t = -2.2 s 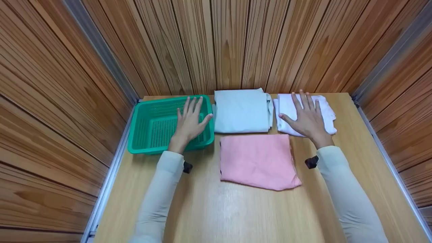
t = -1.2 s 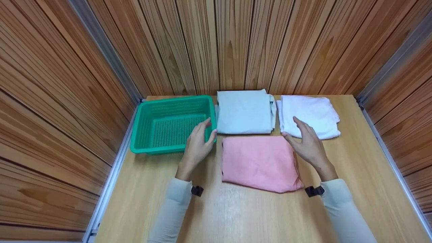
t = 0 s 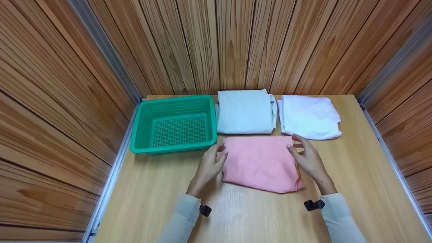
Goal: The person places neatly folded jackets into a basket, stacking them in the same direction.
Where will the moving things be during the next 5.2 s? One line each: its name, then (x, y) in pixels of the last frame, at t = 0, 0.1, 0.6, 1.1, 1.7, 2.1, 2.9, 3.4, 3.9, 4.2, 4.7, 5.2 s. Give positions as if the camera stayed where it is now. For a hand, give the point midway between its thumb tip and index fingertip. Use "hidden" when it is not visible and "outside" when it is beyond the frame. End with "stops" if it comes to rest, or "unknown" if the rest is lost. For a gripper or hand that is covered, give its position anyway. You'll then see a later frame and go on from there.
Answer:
folded pink jacket: (261, 163) (261, 163) (261, 163) (261, 163) (261, 165) (262, 165) (260, 168) (259, 168) (261, 160) (261, 155) (259, 149) (254, 144)
left hand: (229, 147) (230, 148) (231, 149) (230, 147) (232, 147) (234, 147) (242, 150) (241, 153) (240, 147) (240, 142) (237, 136) (233, 133)
right hand: (294, 140) (294, 141) (295, 146) (300, 153) (294, 155) (293, 152) (280, 155) (278, 158) (282, 151) (284, 146) (283, 139) (279, 134)

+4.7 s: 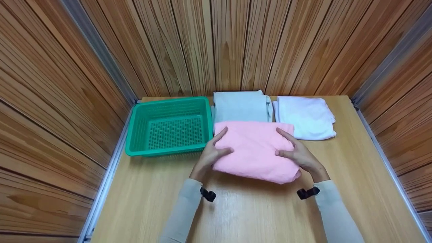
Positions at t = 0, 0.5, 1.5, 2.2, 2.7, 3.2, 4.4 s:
folded pink jacket: (256, 151) (251, 146) (241, 134) (232, 128) (222, 126) (212, 124) (190, 121)
left hand: (233, 138) (229, 134) (219, 123) (210, 118) (200, 117) (190, 116) (168, 115)
right hand: (279, 140) (275, 135) (265, 123) (256, 118) (246, 116) (235, 113) (212, 111)

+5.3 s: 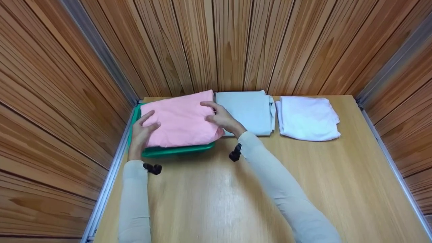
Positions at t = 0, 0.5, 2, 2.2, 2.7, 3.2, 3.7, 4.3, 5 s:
folded pink jacket: (180, 121) (178, 122) (176, 131) stops
left hand: (160, 117) (158, 120) (162, 124) (166, 121) (182, 116) (202, 114) (220, 114) (229, 116) (232, 122)
right hand: (206, 111) (202, 113) (209, 122) (214, 121) (234, 117) (253, 115) (264, 114) (273, 116) (274, 120)

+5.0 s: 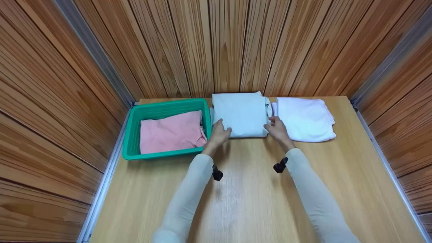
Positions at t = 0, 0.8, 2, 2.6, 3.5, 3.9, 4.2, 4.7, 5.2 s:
folded pale blue jacket: (240, 115) (241, 116) (244, 124) (246, 133) (247, 145) (247, 146) (247, 146) (247, 146) (250, 153)
left hand: (229, 123) (230, 127) (224, 137) (221, 145) (221, 160) (221, 159) (218, 150) (219, 147) (226, 149)
right hand: (270, 122) (271, 125) (277, 130) (279, 138) (281, 148) (281, 150) (281, 147) stops

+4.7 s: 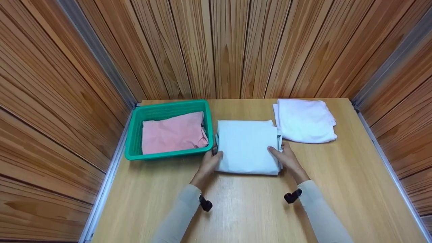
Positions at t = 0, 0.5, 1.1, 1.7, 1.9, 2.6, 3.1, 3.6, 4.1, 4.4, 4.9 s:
folded pale blue jacket: (248, 147) (251, 153) (250, 154) (249, 152) (249, 152) (254, 153) (254, 148) (252, 140) (248, 136) (243, 133) (230, 129)
left hand: (221, 148) (227, 150) (228, 149) (226, 147) (225, 143) (240, 148) (239, 143) (235, 135) (230, 131) (225, 129) (212, 125)
right hand: (278, 145) (279, 147) (279, 145) (282, 142) (281, 142) (276, 148) (277, 143) (277, 136) (272, 132) (266, 129) (254, 125)

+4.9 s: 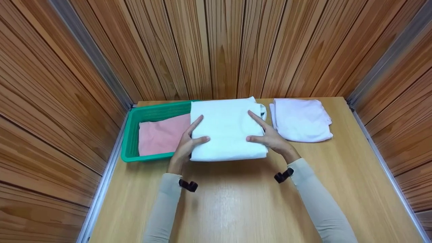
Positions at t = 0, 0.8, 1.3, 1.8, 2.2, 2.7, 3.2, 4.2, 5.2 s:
folded pale blue jacket: (227, 130) (209, 127) (200, 127) (191, 126) (186, 125) (180, 124) (176, 123) (171, 126) (171, 129)
left hand: (209, 126) (191, 124) (181, 123) (172, 122) (167, 122) (162, 122) (158, 121) (154, 126) (156, 134)
right hand: (251, 125) (233, 122) (223, 120) (215, 118) (210, 118) (204, 119) (201, 119) (195, 124) (193, 130)

